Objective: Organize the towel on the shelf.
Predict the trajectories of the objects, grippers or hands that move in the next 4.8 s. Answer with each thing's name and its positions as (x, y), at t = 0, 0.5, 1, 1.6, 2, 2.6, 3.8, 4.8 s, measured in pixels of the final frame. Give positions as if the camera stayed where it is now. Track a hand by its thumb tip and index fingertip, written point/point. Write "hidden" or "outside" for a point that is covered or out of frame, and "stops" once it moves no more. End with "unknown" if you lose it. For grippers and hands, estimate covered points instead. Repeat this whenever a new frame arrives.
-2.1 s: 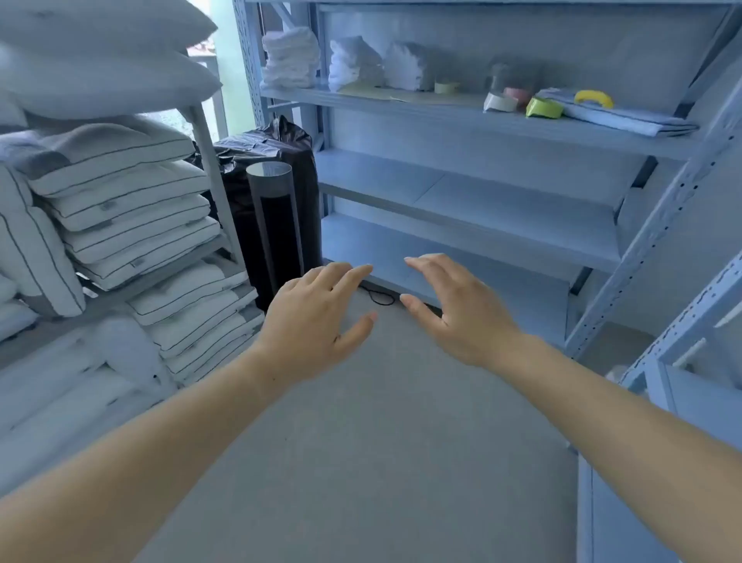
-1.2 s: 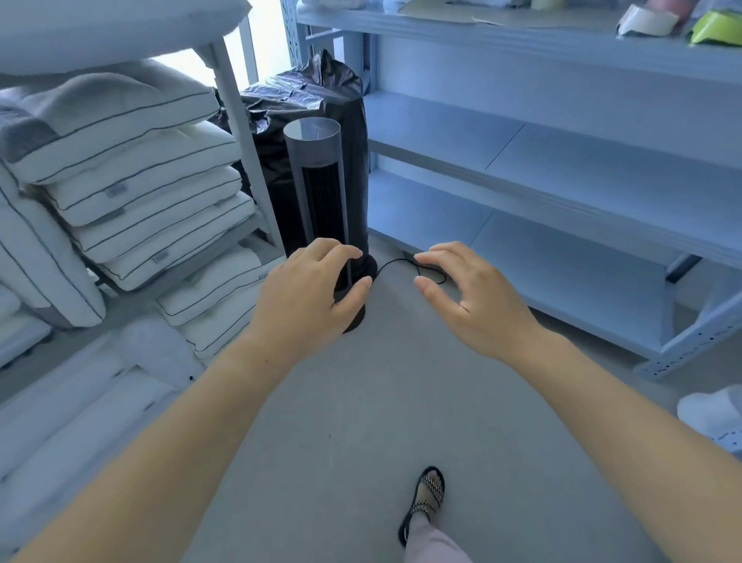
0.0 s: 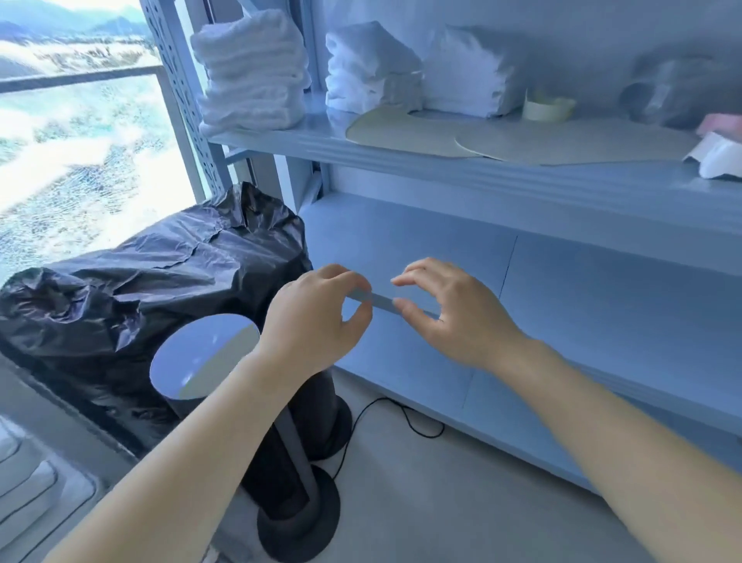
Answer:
stack of large white towels: (250, 73) (250, 73) (250, 73) (250, 73) (250, 73) (250, 81) (265, 73) (282, 59)
left hand: (366, 299)/(367, 287) (340, 195)/(341, 187) (352, 119)/(352, 117) (313, 91)/(311, 87) (288, 84)/(287, 76) (268, 117)/(273, 91) (296, 103)/(298, 77) (388, 104)/(388, 66)
right hand: (398, 300)/(395, 284) (362, 190)/(362, 185) (364, 109)/(361, 105) (323, 85)/(319, 82) (300, 75)/(297, 71) (293, 98)/(285, 80) (321, 96)/(316, 73) (400, 96)/(398, 63)

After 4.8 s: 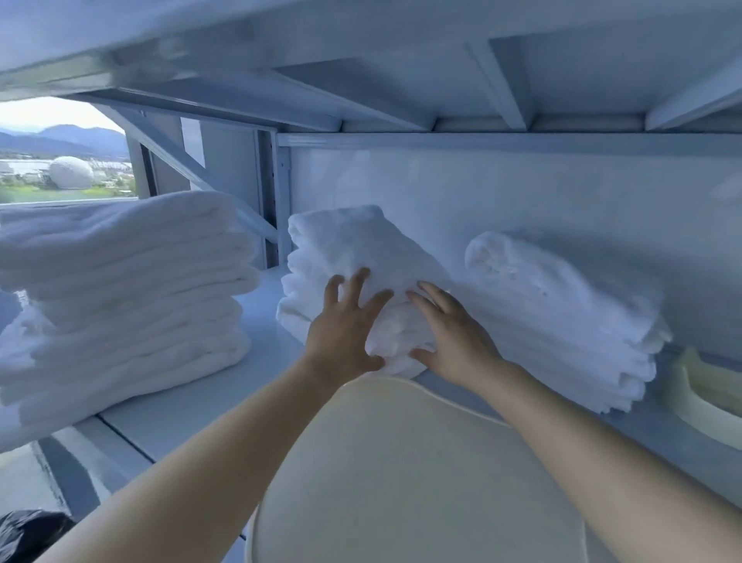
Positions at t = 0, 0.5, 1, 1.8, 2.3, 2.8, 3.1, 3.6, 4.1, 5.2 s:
stack of medium white towels: (365, 284) (356, 291) (355, 288) (350, 287) (346, 283) (344, 281) (346, 280) (339, 279) stops
stack of small white towels: (566, 319) (566, 319) (566, 319) (566, 319) (566, 319) (566, 319) (566, 319) (566, 319) (566, 319) (522, 302)
left hand: (386, 361)/(388, 291) (325, 340)/(347, 291) (352, 348)/(356, 268) (318, 332)/(336, 282) (307, 324)/(332, 282) (303, 326)/(328, 276) (298, 315)/(327, 272) (334, 310)/(372, 265) (509, 325)/(546, 270) (479, 335)/(515, 291)
right hand: (411, 348)/(409, 289) (392, 338)/(379, 285) (390, 348)/(371, 281) (380, 337)/(356, 298) (368, 335)/(343, 295) (361, 332)/(343, 307) (359, 326)/(339, 305) (386, 327)/(379, 302) (572, 346)/(567, 302) (604, 361)/(623, 300)

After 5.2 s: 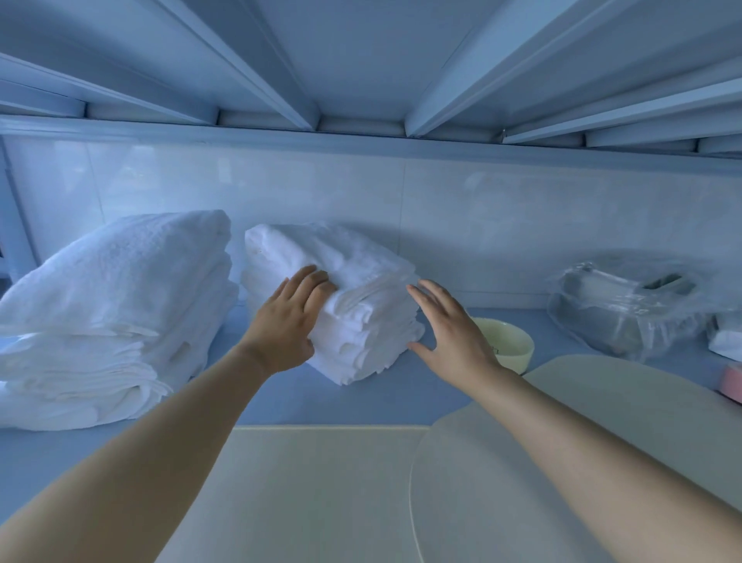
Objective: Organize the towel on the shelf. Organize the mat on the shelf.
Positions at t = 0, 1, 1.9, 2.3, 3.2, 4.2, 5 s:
stack of small white towels: (336, 300) (297, 299) (298, 296) stops
translucent oval mat: (597, 459) (597, 459) (597, 459) (597, 459) (597, 459) (623, 498) (592, 490)
left hand: (301, 342)/(326, 290) (263, 352)/(266, 292) (246, 339)/(276, 272) (321, 386)/(348, 314) outside outside (380, 494)/(459, 523)
right hand: (407, 338)/(410, 283) (344, 333)/(342, 273) (359, 332)/(341, 289) (393, 380)/(386, 338) outside outside outside

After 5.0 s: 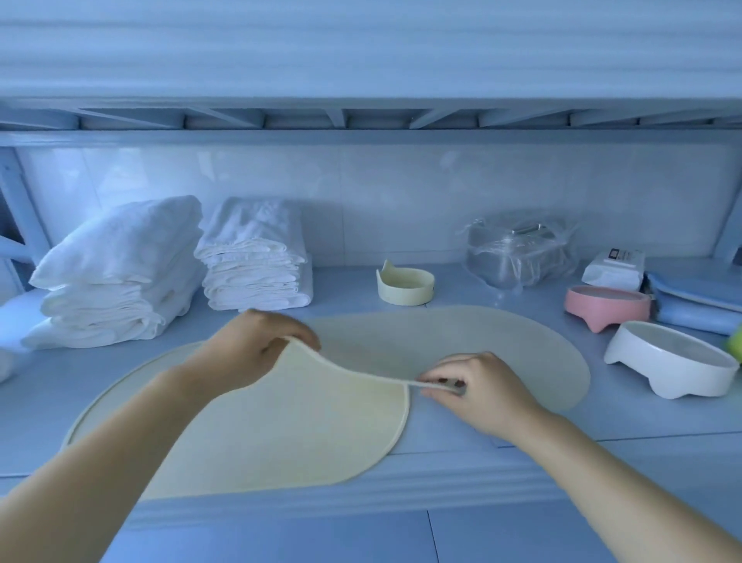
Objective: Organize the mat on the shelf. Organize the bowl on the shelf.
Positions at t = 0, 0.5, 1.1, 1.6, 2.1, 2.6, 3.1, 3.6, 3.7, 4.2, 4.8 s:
translucent oval mat: (435, 354) (406, 360) (394, 373) (394, 388) stops
left hand: (277, 337)/(317, 346) (327, 398)/(353, 397) (349, 402)/(366, 392) (384, 386)/(393, 375) (422, 300)/(420, 298) (414, 324)/(412, 312) (406, 325)/(405, 312) (405, 325)/(406, 315) (405, 326)/(404, 311) (408, 320)/(406, 286) (403, 318)/(403, 286)
right hand: (423, 388)/(418, 385) (404, 408)/(397, 407) (381, 412)/(388, 407) (414, 395)/(408, 379) (430, 322)/(428, 309) (428, 311)/(425, 285) (426, 298)/(420, 294) (429, 299)/(428, 293) (421, 300)/(419, 293) (416, 304)/(418, 292) (427, 304)/(424, 291)

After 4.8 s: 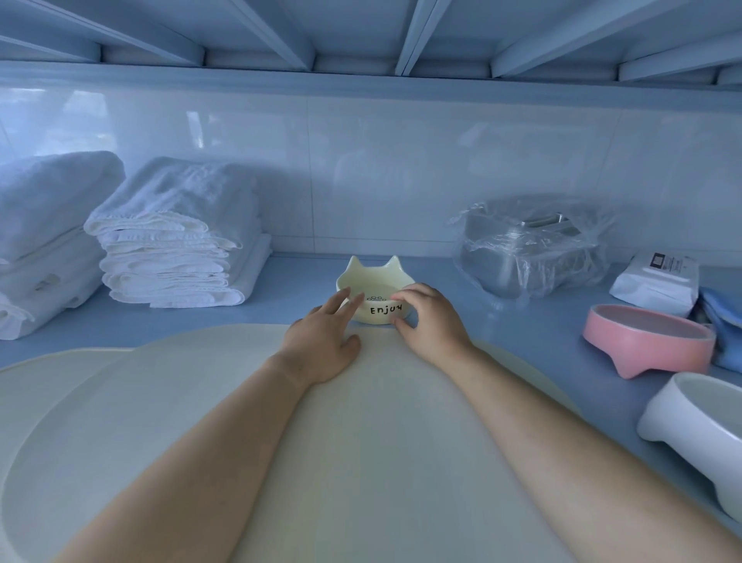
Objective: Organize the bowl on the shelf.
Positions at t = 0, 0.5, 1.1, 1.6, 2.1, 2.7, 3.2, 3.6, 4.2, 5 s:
plastic-wrapped clear container: (533, 247) (533, 247) (533, 247) (532, 248) (532, 244) (523, 252) (503, 251) (498, 250) (492, 252) (492, 252)
white bowl with dog drawing: (699, 432) (699, 432) (699, 432) (699, 432) (699, 432) (699, 432) (699, 432) (699, 432) (699, 432) outside
left hand: (356, 334)/(362, 289) (354, 334)/(364, 293) (400, 304)/(415, 288) (405, 285)/(421, 271) (449, 275)/(460, 263) (497, 254)/(509, 223) (506, 269)/(513, 229) (492, 268)/(504, 224) (530, 358)/(537, 304) (705, 477)/outside
right hand: (393, 315)/(391, 297) (451, 320)/(449, 286) (494, 300)/(490, 267) (494, 249)/(488, 212) (518, 258)/(513, 228) (548, 263)/(533, 237) (571, 269)/(548, 240) (547, 284)/(538, 242) (620, 366)/(615, 311) outside

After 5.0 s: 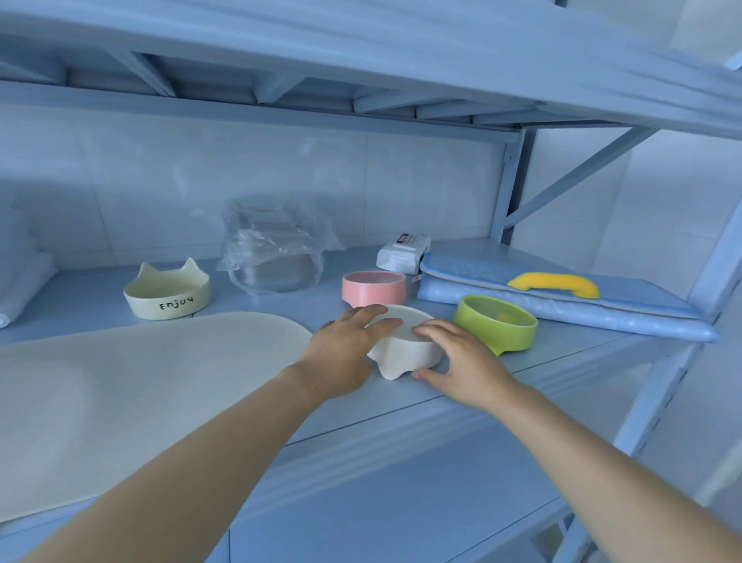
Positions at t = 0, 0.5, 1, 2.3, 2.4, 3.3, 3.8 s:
white bowl with dog drawing: (400, 340) (429, 337) (432, 315) (376, 349) stops
pink cat-ear bowl: (373, 289) (373, 289) (373, 289) (373, 289) (373, 289) (371, 288) (375, 270)
left hand: (368, 359)/(396, 313) (385, 361)/(410, 322) (371, 303)/(399, 274) (364, 320)/(362, 315) (368, 316)/(373, 308) (351, 292)/(359, 272) (354, 273)/(359, 250)
right hand: (412, 372)/(413, 331) (434, 363)/(425, 327) (426, 321)/(420, 287) (405, 320)/(399, 320) (404, 310)/(402, 313) (385, 302)/(380, 281) (394, 257)/(385, 243)

